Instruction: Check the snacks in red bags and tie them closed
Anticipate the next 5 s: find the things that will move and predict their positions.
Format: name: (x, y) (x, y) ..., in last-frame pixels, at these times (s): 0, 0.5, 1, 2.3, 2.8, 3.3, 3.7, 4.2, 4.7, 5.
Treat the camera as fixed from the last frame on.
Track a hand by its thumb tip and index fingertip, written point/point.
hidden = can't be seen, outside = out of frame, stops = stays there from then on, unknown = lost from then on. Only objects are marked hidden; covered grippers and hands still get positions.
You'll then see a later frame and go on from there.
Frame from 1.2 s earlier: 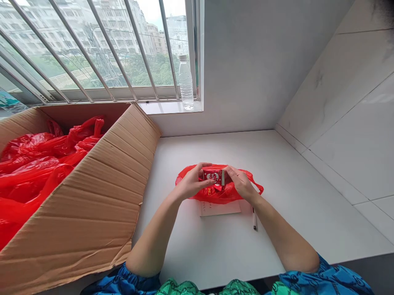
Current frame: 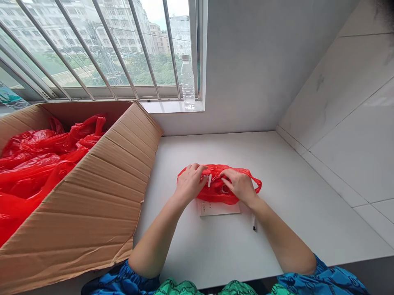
small dark red snack pack with barcode: (217, 178) (215, 180) (219, 187) (225, 190) stops
left hand: (207, 176)/(208, 171) (212, 173)/(208, 182) (205, 177)/(207, 181) (204, 180)/(207, 178) (210, 192)/(206, 189) (211, 179)/(208, 180) (213, 174)/(212, 172) (213, 174)/(214, 171) (218, 176)/(214, 167) (216, 175)/(215, 174)
right hand: (223, 178)/(221, 179) (220, 179)/(216, 180) (217, 179)/(214, 175) (222, 174)/(218, 173) (219, 193)/(216, 189) (219, 174)/(214, 171) (217, 178)/(215, 168) (222, 171)/(222, 173) (219, 174)/(216, 168) (218, 176)/(214, 166)

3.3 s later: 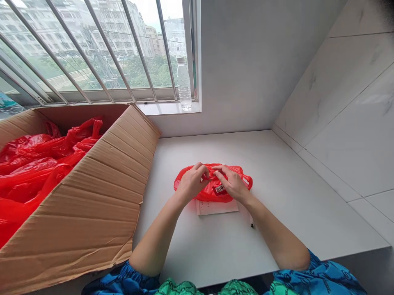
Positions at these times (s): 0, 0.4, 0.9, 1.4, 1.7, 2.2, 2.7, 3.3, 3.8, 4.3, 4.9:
left hand: (209, 179)/(206, 179) (211, 174)/(209, 172) (210, 174)/(211, 171) (215, 175)/(211, 167) (213, 174)/(212, 174) (210, 169)/(206, 176) (211, 168)/(205, 177) (211, 168)/(206, 177) (196, 174)/(194, 180) (208, 168)/(202, 182) (210, 173)/(209, 177)
right hand: (217, 174)/(211, 171) (214, 178)/(212, 168) (219, 170)/(219, 173) (216, 174)/(213, 168) (215, 176)/(211, 166) (216, 175)/(215, 178) (217, 173)/(219, 179) (219, 173)/(221, 180) (217, 173)/(217, 181) (218, 172)/(217, 180) (214, 176)/(212, 176)

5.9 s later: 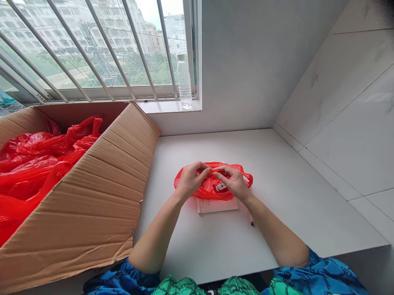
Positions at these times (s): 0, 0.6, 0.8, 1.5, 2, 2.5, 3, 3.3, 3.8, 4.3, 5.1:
red snack packet with white logo: hidden (201, 177) (200, 176) (201, 177) (207, 170) (214, 182) stops
small dark red snack pack with barcode: (220, 187) (222, 188) (222, 189) (222, 172) (224, 168) (221, 171) (219, 180) hidden hidden hidden hidden
small red and yellow candy: (211, 171) (208, 181) (208, 181) (208, 181) (208, 181) hidden hidden hidden hidden hidden hidden
dark red snack packet with ring mark: hidden hidden hidden (224, 185) (224, 185) (224, 185) (220, 178) (218, 173) (215, 169) (214, 171) hidden
left hand: (209, 169)/(209, 173) (200, 174)/(202, 176) (193, 176)/(199, 174) (196, 176)/(198, 177) (204, 169)/(205, 170) (202, 170)/(204, 172) (202, 179)/(202, 184) (209, 173)/(208, 179) (213, 168)/(210, 177) (207, 170)/(209, 179) (200, 176)/(202, 170)
right hand: (215, 174)/(212, 173) (225, 190)/(218, 183) (228, 194)/(217, 184) (222, 176)/(221, 172) (222, 171)/(222, 170) (218, 174)/(219, 170) (231, 190)/(228, 189) (226, 178)/(221, 178) (220, 171)/(214, 174) (219, 174)/(218, 173) (216, 183)/(212, 183)

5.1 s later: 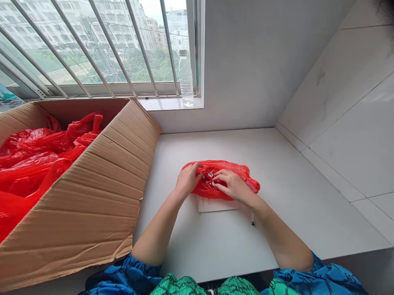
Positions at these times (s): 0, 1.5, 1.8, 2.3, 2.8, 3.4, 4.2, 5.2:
red snack packet with white dots: (207, 176) (218, 171) (219, 170) (219, 166) (216, 167) (218, 171) (216, 173) (208, 173)
left hand: (201, 174)/(203, 169) (214, 168)/(211, 165) (215, 168)/(213, 167) (215, 169)/(213, 161) (212, 163)/(210, 172) (216, 168)/(209, 179) (212, 166)/(208, 176) (187, 181)/(189, 182)
right hand: (217, 183)/(213, 182) (227, 163)/(216, 176) (218, 172)/(214, 174) (219, 170)/(215, 168) (223, 168)/(216, 168) (223, 167)/(226, 179) (221, 170)/(227, 180) (254, 170)/(255, 172)

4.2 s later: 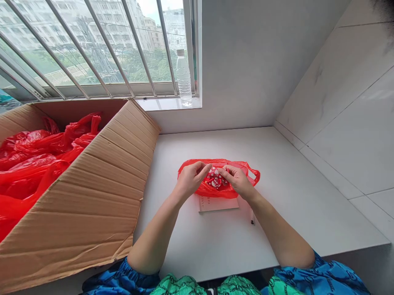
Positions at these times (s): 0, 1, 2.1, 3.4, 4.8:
red plastic bag of snacks: (217, 184) (216, 179) (212, 196) (212, 183) (214, 189)
left hand: (210, 165)/(207, 176) (187, 181)/(188, 182) (218, 163)/(216, 146) (186, 152)/(189, 152) (209, 184)/(211, 171)
right hand: (219, 169)/(226, 179) (253, 169)/(253, 171) (216, 156)/(208, 147) (241, 192)/(248, 196) (209, 191)/(211, 172)

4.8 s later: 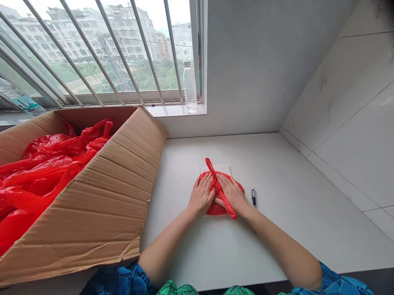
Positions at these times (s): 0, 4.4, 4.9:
red plastic bag of snacks: (219, 193) (83, 153) (83, 153)
right hand: (213, 196)/(215, 176) (265, 226)/(264, 210) unknown

